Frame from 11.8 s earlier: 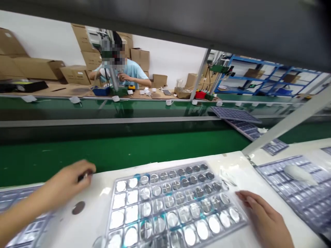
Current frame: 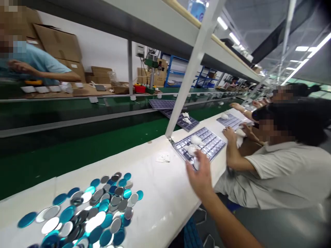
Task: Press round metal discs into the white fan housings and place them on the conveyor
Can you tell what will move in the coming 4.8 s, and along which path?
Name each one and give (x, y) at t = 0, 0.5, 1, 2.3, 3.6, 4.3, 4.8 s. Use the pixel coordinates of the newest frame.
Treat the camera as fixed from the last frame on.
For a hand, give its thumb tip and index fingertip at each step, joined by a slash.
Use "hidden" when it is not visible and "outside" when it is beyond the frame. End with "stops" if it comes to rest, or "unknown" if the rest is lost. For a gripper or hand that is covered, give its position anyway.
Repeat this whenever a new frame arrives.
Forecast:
white fan housing: (197, 163) (210, 169) outside outside hidden hidden hidden
white fan housing: hidden hidden hidden (182, 204) (206, 171) outside outside
right hand: (177, 166)/(182, 150) (204, 168)/(220, 157) (130, 180)/(125, 181) outside/(77, 235) (202, 166)/(214, 155) (134, 212)/(125, 206) (140, 200)/(136, 203)

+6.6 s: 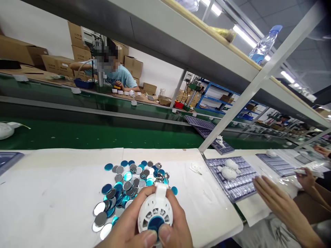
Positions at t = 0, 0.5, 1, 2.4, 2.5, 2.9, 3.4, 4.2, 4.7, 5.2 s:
white fan housing: hidden (153, 216) (155, 219) (103, 138) (103, 138) (103, 138) (103, 138) (103, 138) hidden hidden
white fan housing: hidden (240, 188) (240, 188) (252, 199) (223, 202) (156, 186) (161, 189) (167, 204) hidden hidden
white fan housing: hidden hidden hidden hidden hidden hidden hidden hidden (225, 158) (217, 161)
blue metal disc: hidden hidden hidden hidden hidden (175, 187) (164, 199) (160, 210) hidden hidden

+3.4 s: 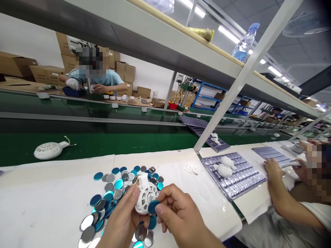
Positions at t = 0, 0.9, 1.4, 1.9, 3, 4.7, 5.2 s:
white fan housing: (146, 197) (150, 214) hidden hidden (27, 152) hidden hidden
white fan housing: hidden hidden (217, 157) (212, 160) (136, 194) hidden (106, 134)
blue metal disc: (154, 207) (149, 220) hidden hidden hidden hidden hidden
left hand: (142, 186)/(147, 185) (149, 204)/(147, 188) unknown
right hand: (156, 207)/(159, 206) (154, 219)/(143, 193) (190, 171)/(190, 158) (206, 154)/(212, 147) (157, 193)/(156, 190) (201, 175)/(199, 168) (209, 152)/(213, 150)

